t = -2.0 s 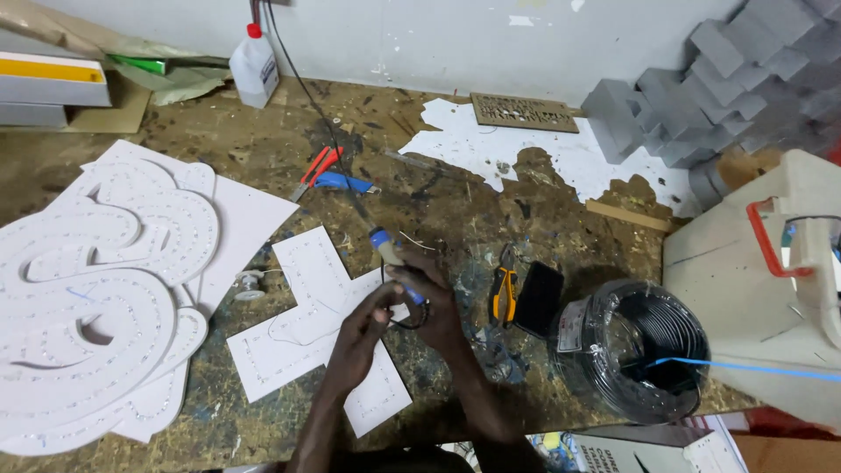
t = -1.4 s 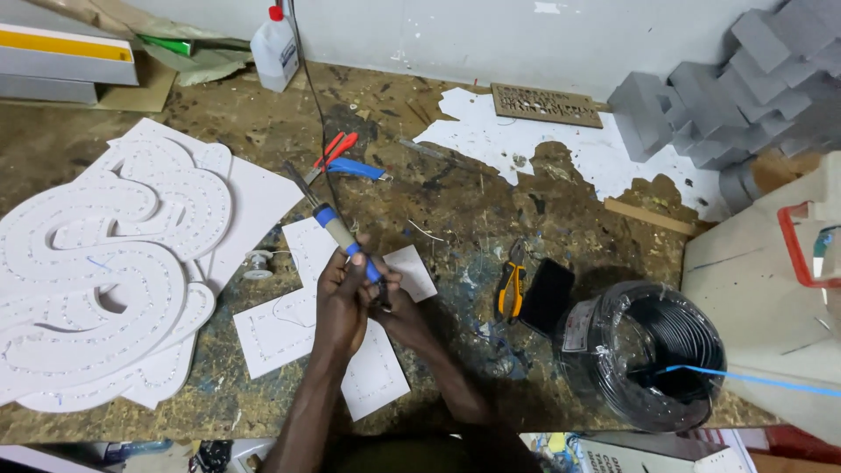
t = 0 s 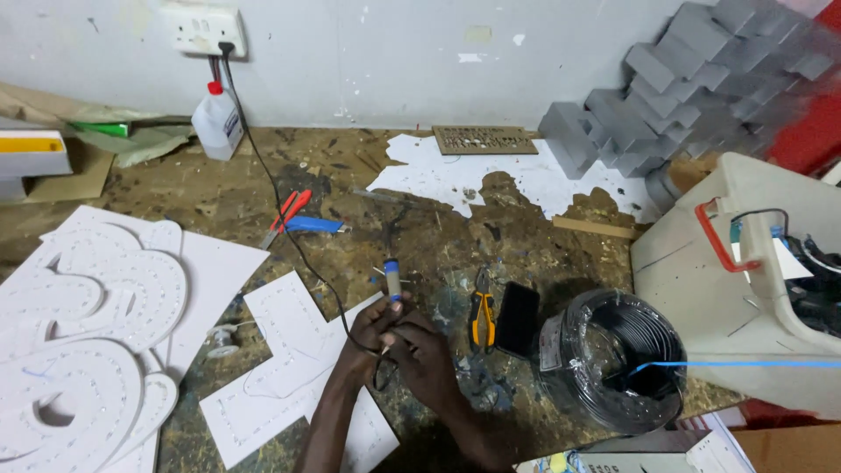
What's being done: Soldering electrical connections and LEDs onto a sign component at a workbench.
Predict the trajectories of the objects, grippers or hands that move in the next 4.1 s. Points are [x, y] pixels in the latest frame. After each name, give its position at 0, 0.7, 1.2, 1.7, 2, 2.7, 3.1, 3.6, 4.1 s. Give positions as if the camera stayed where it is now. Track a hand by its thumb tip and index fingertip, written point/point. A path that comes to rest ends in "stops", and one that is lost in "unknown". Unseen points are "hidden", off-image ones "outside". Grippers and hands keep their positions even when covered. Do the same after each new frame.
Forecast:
blue soldering iron: [393, 277] [465, 245] [482, 203] [293, 286] [298, 294] [345, 311] [349, 314] [419, 292] [386, 303]
thin silver solder wire: [263, 392] [263, 392] [263, 392] [263, 392] [263, 392] [263, 392] [263, 392] [273, 370] [275, 370]
left hand: [401, 306]/[410, 295] [365, 327]/[370, 317] [369, 355]/[379, 352] [333, 287]/[358, 299] [340, 292]/[362, 298] [379, 308]/[386, 327] [395, 334]/[366, 311] [328, 370]/[327, 361] [315, 359]/[311, 357]
right hand: [387, 336]/[384, 335] [446, 285]/[435, 283] [481, 259]/[472, 255] [402, 337]/[386, 318] [471, 265]/[462, 233] [385, 340]/[378, 321] [391, 323]/[370, 305] [444, 304]/[423, 298] [414, 308]/[396, 312]

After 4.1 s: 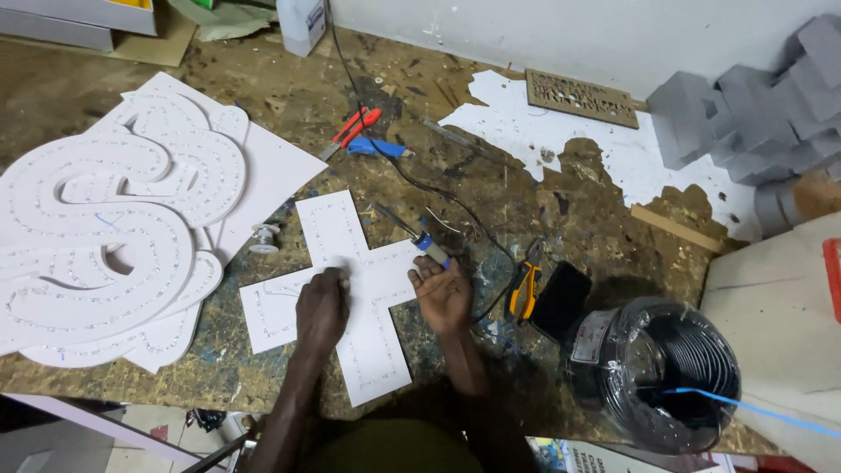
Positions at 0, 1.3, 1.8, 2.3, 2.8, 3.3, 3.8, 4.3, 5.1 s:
blue soldering iron: [428, 246] [404, 257] [452, 257] [472, 272] [455, 272] [485, 268] [442, 274] [443, 272] [459, 269]
thin silver solder wire: [309, 282] [256, 291] [253, 283] [261, 287] [268, 319] [276, 318] [256, 330] [259, 311] [249, 294]
left hand: [347, 282]/[344, 279] [270, 287]/[262, 292] [261, 278]/[258, 287] [273, 278]/[269, 283] [283, 315]/[274, 320] [292, 307]/[280, 316] [262, 318]/[258, 326] [266, 308]/[261, 314] [255, 292]/[250, 301]
right hand: [456, 259]/[437, 258] [430, 254]/[413, 274] [473, 258]/[452, 263] [501, 273]/[475, 280] [488, 266]/[458, 282] [522, 270]/[490, 275] [457, 275]/[449, 267] [461, 255]/[449, 271] [480, 261]/[466, 274]

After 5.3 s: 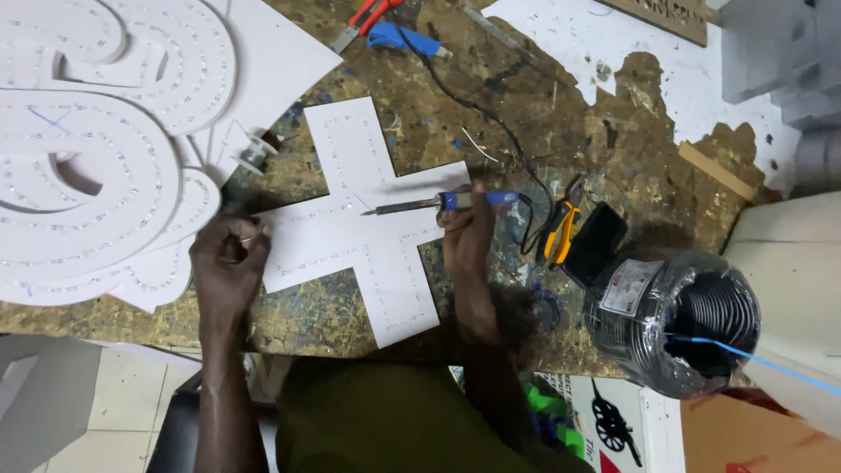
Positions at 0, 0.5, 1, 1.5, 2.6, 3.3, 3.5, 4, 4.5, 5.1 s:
blue soldering iron: [455, 201] [406, 200] [391, 199] stops
thin silver solder wire: [254, 235] [291, 235] [291, 232] [293, 229] [293, 231] [298, 229] stops
left hand: [264, 229]/[255, 238] [298, 241]/[287, 242] [295, 240]/[286, 245] [297, 237]/[288, 244] [298, 237]/[290, 246] [300, 236]/[295, 240] [301, 230]/[290, 234] [305, 233]/[294, 241] stops
right hand: [479, 185]/[459, 195] [428, 185]/[410, 193] [410, 188]/[397, 195] [415, 184]/[400, 192] stops

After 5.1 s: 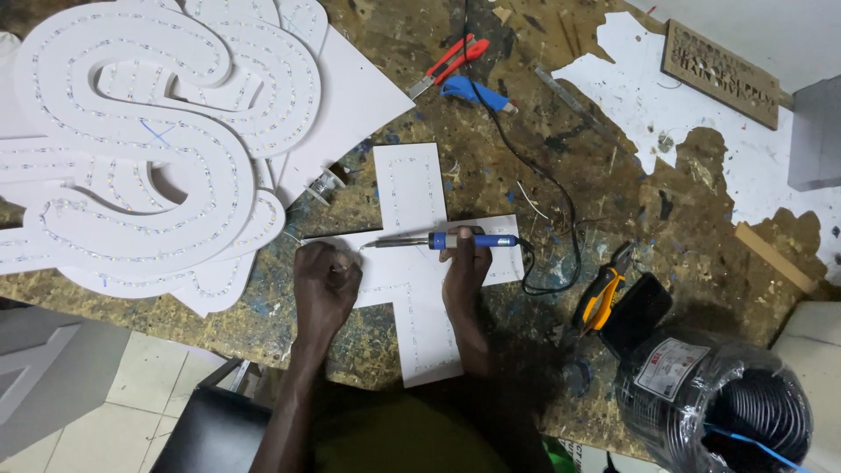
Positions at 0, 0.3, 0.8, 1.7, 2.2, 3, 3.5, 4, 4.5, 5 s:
blue soldering iron: [445, 240] [443, 240] [445, 239] [462, 240] [509, 249] [653, 306] [647, 321] [637, 298] [537, 253] [511, 243]
thin silver solder wire: [351, 255] [351, 255] [351, 255] [324, 250] [344, 246] [318, 232] stops
short blue and white wires: hidden hidden hidden hidden hidden hidden [596, 372] [540, 309] [413, 265] [416, 292]
left hand: [355, 264]/[344, 272] [352, 263]/[346, 268] [358, 260]/[344, 259] [333, 247]/[325, 255] [361, 248]/[360, 263] [457, 282]/[454, 272] [600, 348]/[584, 330] [541, 314]/[534, 312] [377, 248]/[359, 233] [420, 263]/[430, 259]
right hand: [467, 231]/[451, 236] [465, 231]/[450, 236] [468, 229]/[451, 234] [488, 233]/[469, 233] [534, 244]/[519, 255] [677, 321]/[660, 302] [676, 332]/[654, 309] [663, 307]/[642, 298] [564, 261]/[545, 259] [534, 252]/[520, 237]

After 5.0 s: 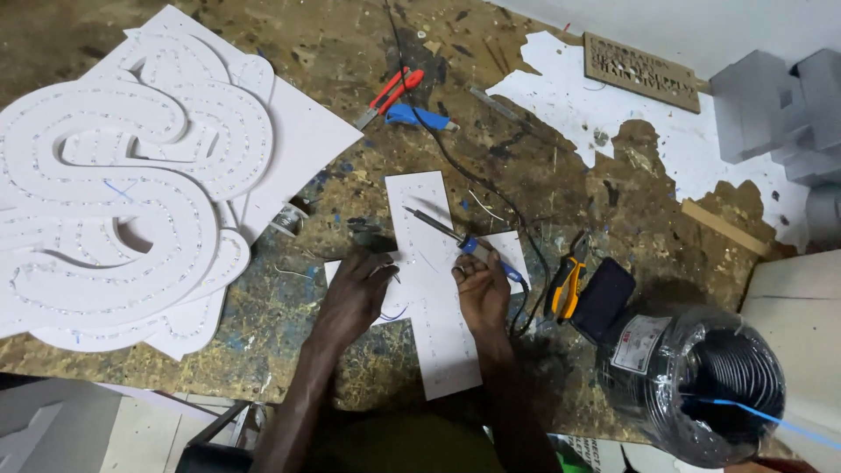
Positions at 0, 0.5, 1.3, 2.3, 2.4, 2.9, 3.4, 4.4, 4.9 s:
blue soldering iron: [476, 248] [469, 249] [467, 251] [466, 264] [467, 264] [480, 267] [518, 289] [485, 261] [523, 310]
short blue and white wires: [389, 305] [383, 311] [388, 323] [378, 330] [379, 329] [377, 329] [382, 329] [425, 379] [424, 365]
left hand: [389, 277]/[399, 272] [370, 263]/[372, 264] [367, 274]/[374, 273] [359, 280]/[366, 277] [359, 281]/[366, 279] [361, 274]/[365, 274] [351, 277]/[355, 277] [396, 327]/[398, 323] [401, 328]/[413, 329]
right hand: [498, 253]/[483, 241] [490, 252]/[478, 241] [487, 252]/[475, 249] [484, 256]/[476, 255] [485, 258]/[475, 260] [502, 264]/[488, 260] [544, 290]/[530, 283] [510, 250]/[492, 269] [548, 301]/[535, 310]

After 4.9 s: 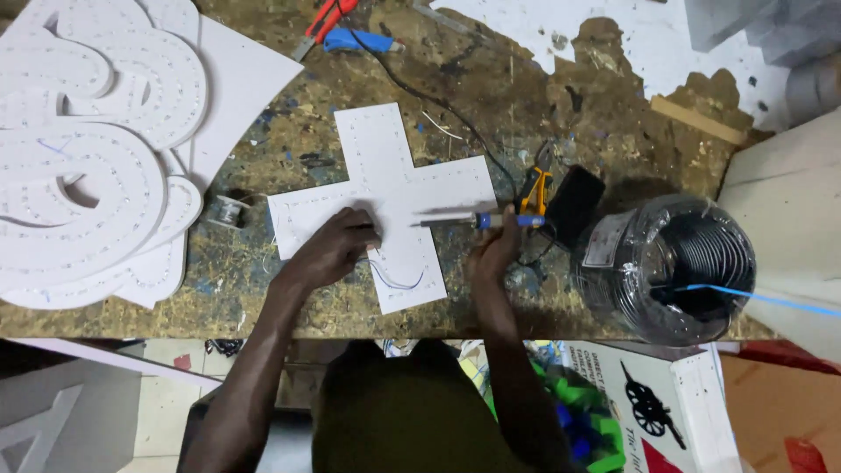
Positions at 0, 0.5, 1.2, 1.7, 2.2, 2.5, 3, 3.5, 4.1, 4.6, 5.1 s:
blue soldering iron: [490, 221] [476, 253] [457, 253] [454, 253] [453, 253] [454, 252] [459, 251] [459, 250] [481, 250] [508, 253] [523, 258]
short blue and white wires: [392, 281] [388, 275] [387, 276] [387, 277] [386, 277] [388, 277] [390, 279] [389, 279] [390, 277] [392, 276] [364, 246]
left hand: [364, 249]/[376, 249] [357, 242]/[385, 240] [373, 246]/[378, 242] [374, 249]/[373, 248] [376, 244]/[378, 245] [375, 245]/[378, 244] [379, 245]/[379, 242] [377, 246]/[375, 247] [379, 245]/[372, 246] [387, 244]/[390, 238] [419, 291]/[416, 280]
right hand: [513, 207]/[502, 219] [499, 243]/[482, 248] [476, 241]/[463, 247] [473, 241]/[459, 246] [473, 240]/[459, 246] [473, 241]/[459, 247] [478, 239]/[463, 245] [480, 241]/[470, 244] [503, 239]/[489, 244] [532, 248]/[515, 250] [545, 251]/[528, 249]

